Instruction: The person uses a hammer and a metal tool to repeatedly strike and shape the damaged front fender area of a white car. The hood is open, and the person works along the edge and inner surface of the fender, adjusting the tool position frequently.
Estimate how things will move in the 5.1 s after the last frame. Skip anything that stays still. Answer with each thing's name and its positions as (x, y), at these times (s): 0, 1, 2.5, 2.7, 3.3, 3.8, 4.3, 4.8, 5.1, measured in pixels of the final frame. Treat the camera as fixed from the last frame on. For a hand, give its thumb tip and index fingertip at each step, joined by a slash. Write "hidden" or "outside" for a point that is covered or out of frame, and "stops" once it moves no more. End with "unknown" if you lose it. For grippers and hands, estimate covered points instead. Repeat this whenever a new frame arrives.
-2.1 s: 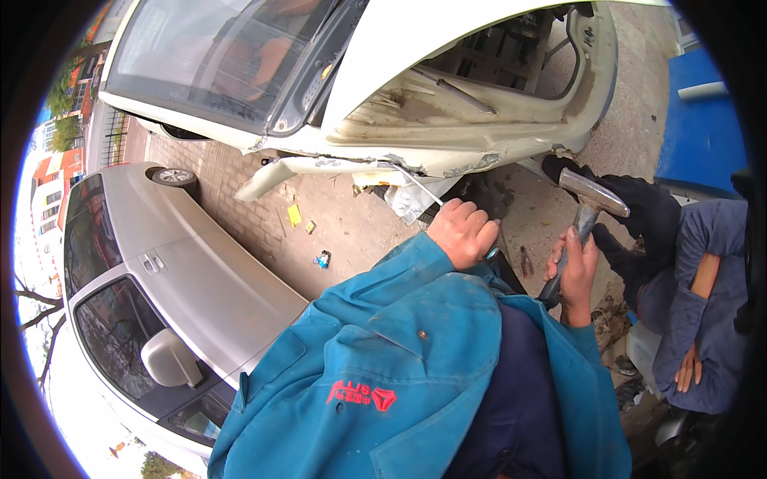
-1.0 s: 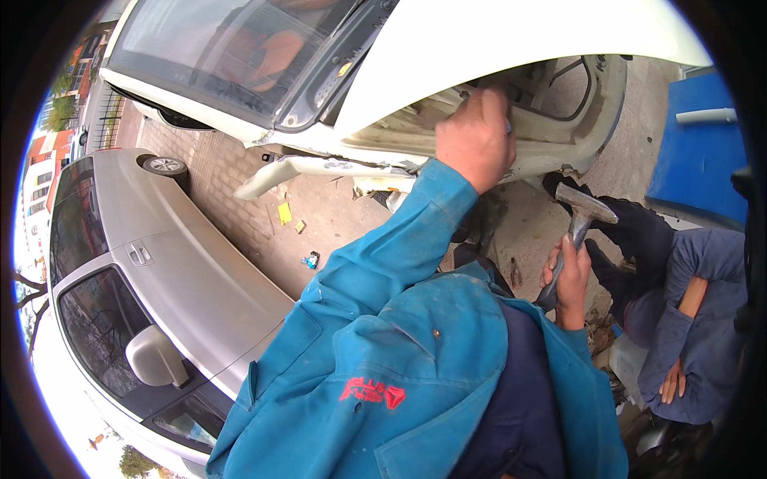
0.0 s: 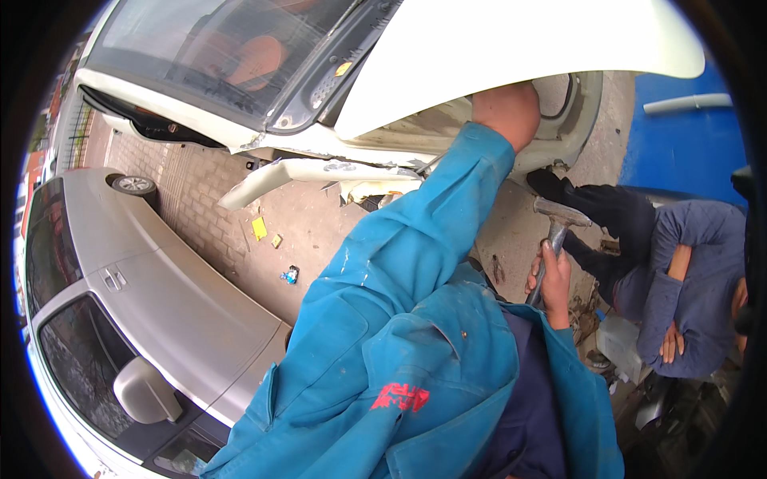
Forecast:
steel hammer: (552, 245) (524, 295) (515, 296) (518, 294) (552, 261) (552, 253) (553, 252) (577, 256) (585, 257)
long screwdriver with teal handle: hidden hidden (479, 203) (480, 206) (475, 196) (495, 184) (473, 186) stops
left hand: (523, 91)/(518, 88) (474, 73)/(455, 69) (542, 236)/(540, 228) (532, 242)/(532, 227) (523, 218)/(523, 204) (545, 212)/(545, 193) (524, 207)/(519, 191) (521, 199)/(517, 185) (518, 198)/(516, 185)
right hand: (547, 241)/(541, 252) (517, 289)/(511, 301) (508, 294)/(502, 304) (511, 291)/(504, 301) (549, 257)/(540, 266) (544, 251)/(539, 260) (547, 250)/(542, 259) (567, 252)/(556, 254) (583, 254)/(571, 257)

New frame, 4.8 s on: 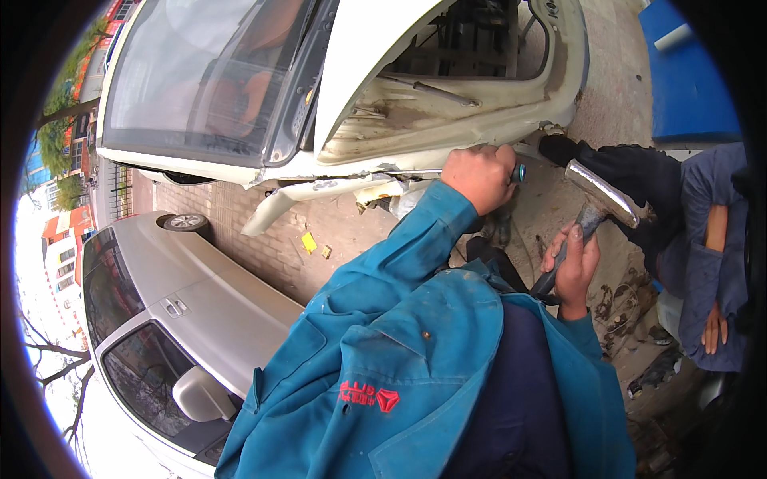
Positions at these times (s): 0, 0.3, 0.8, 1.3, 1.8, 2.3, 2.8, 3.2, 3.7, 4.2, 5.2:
steel hammer: (582, 230) (588, 230) (610, 239) (584, 227) (555, 216) (593, 216) (592, 216) (572, 225) (546, 234) (533, 234) (534, 236)
long screwdriver with teal handle: (448, 172) (448, 171) (446, 172) (444, 170) (444, 167) (445, 167) (444, 182) (403, 207) (302, 190) (303, 184) (314, 183)
left hand: (509, 176)/(499, 162) (505, 176)/(498, 162) (505, 174)/(496, 162) (506, 171)/(496, 160) (505, 167)/(495, 156) (504, 168)/(493, 156) (507, 174)/(493, 176) (450, 193)/(436, 210) (262, 172)/(283, 191) (258, 161)/(285, 184) (287, 150)/(299, 173)
right hand: (568, 226)/(558, 231) (585, 226)/(572, 232) (605, 232)/(588, 233) (562, 219)/(555, 229) (551, 208)/(546, 223) (588, 203)/(576, 216) (584, 210)/(577, 222) (564, 221)/(558, 233) (535, 231)/(532, 244) (521, 233)/(521, 246) (522, 233)/(522, 247)

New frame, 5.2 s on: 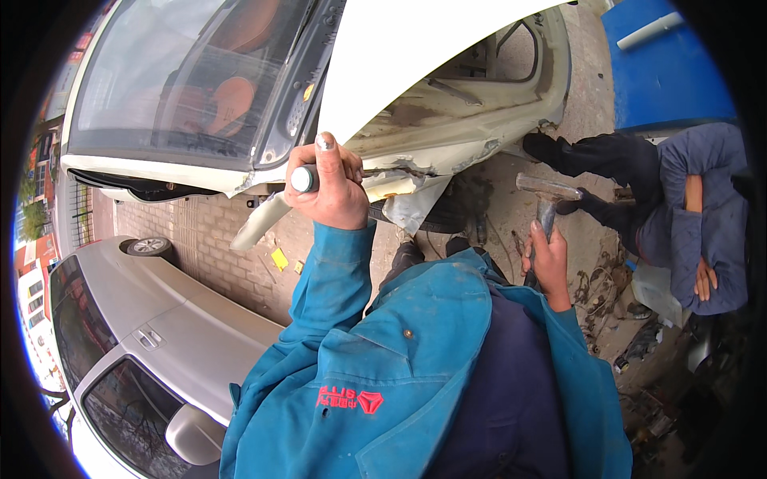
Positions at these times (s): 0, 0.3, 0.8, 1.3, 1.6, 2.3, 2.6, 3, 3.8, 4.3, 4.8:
steel hammer: (543, 224) (541, 224) (556, 195) (569, 125) (560, 106) (561, 74) (560, 66) (542, 85) (548, 81) (542, 87) (544, 88)
long screwdriver with teal handle: (350, 174) (358, 163) (432, 149) (438, 121) (436, 119) (433, 119) (428, 119) (428, 122) (424, 127) stops
left hand: (321, 134)/(330, 163) (346, 112)/(350, 137) (493, 111)/(468, 114) (488, 83)/(466, 73) (486, 74)/(466, 64) (479, 72)/(464, 66) (476, 71)/(457, 67) (475, 75)/(456, 74) (471, 80)/(453, 83) (469, 84)/(452, 85) (469, 92)/(453, 90)
right hand: (533, 222)/(532, 236) (531, 221)/(530, 235) (551, 188)/(546, 201) (565, 109)/(554, 124) (551, 85)/(542, 102) (548, 43)/(539, 63) (547, 42)/(538, 62) (535, 61)/(535, 82) (540, 63)/(535, 82) (538, 63)/(532, 81) (528, 72)/(526, 89)

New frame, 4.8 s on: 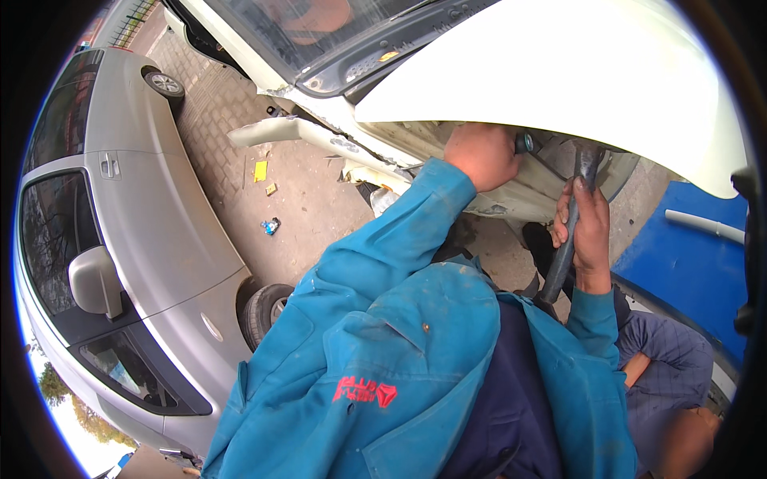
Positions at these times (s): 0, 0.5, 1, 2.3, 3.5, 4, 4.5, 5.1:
steel hammer: (578, 201) (565, 219) (549, 228) (535, 276) (507, 303) (518, 303) (512, 290) (504, 315)
long screwdriver with teal handle: (455, 157) (463, 153) hidden (467, 158) (392, 211) (449, 178) (442, 215) (446, 214)
left hand: (516, 156)/(505, 144) (536, 143)/(535, 125) (539, 125)/(535, 111) (524, 152)/(512, 152) (430, 217)/(404, 229) (504, 181)/(486, 184) (533, 250)/(494, 254) (525, 258)/(497, 253)
right hand: (576, 180)/(564, 190) (567, 211)/(553, 222) (549, 223)/(537, 234) (538, 267)/(525, 276) (508, 295)/(498, 302) (516, 296)/(509, 304) (506, 284)/(501, 292) (498, 309)/(494, 315)

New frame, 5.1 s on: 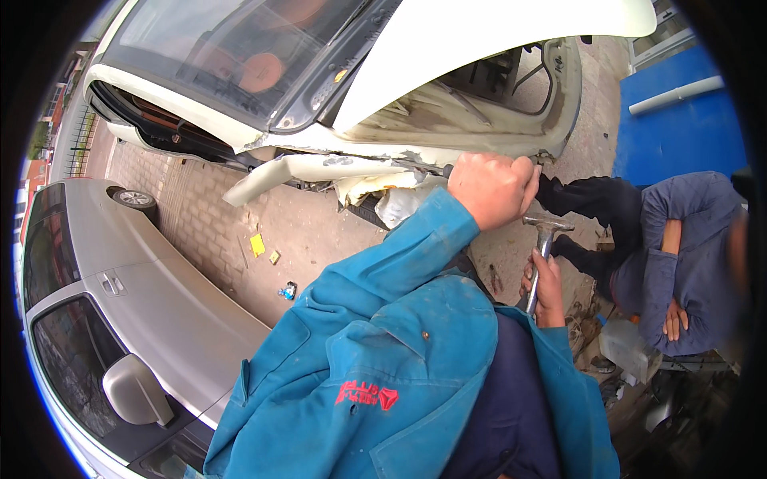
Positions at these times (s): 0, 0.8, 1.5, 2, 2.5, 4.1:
steel hammer: (542, 251) (542, 237) (586, 253) (564, 231) (544, 220) (605, 231)
left hand: (534, 175)/(510, 183) (498, 184)/(493, 170) (500, 178)/(491, 167) unknown
right hand: (534, 249)/(533, 257) (538, 232)/(529, 240) (588, 233)/(574, 239) (570, 217)/(560, 226) (551, 212)/(548, 222) (583, 207)/(586, 208)

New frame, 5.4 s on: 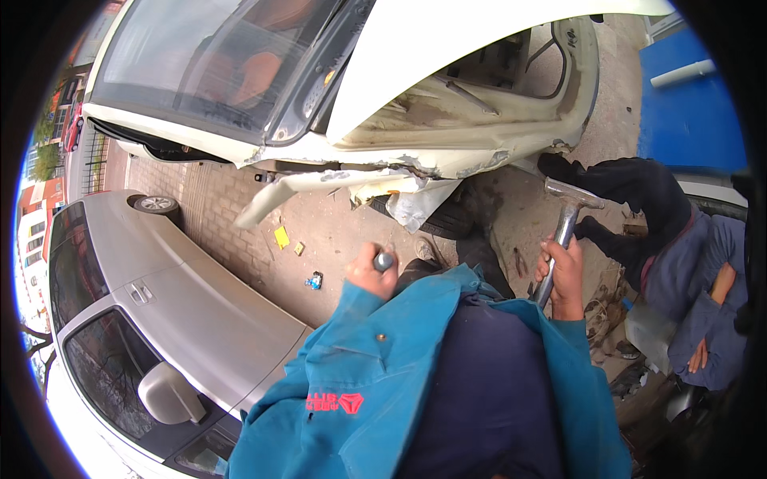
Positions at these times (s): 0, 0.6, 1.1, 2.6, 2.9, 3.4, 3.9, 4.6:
steel hammer: (562, 234) (532, 248) (538, 276) (506, 222) (466, 223) (470, 233) (473, 227) (508, 254)
long screwdriver with teal handle: (382, 262) (313, 186) (324, 161) (338, 256) (356, 275) (352, 273) (347, 264) (328, 231)
damaged white fender panel: (324, 181) (332, 185) (347, 173) (371, 206) (372, 215) (366, 219) (358, 216) (374, 193)
left hand: (402, 243)/(391, 253) (315, 185)/(312, 164) (333, 169)/(325, 160) (357, 246)/(352, 236) (370, 262)/(364, 247) (371, 264)/(362, 248) (359, 248)/(354, 238) (341, 229)/(336, 218)
right hand: (546, 240)/(551, 235) (512, 260)/(521, 253) (520, 282)/(529, 278) (482, 234)/(496, 220) (455, 231)/(475, 229) (457, 227)/(477, 222) (457, 235)/(472, 226) (496, 265)/(504, 257)

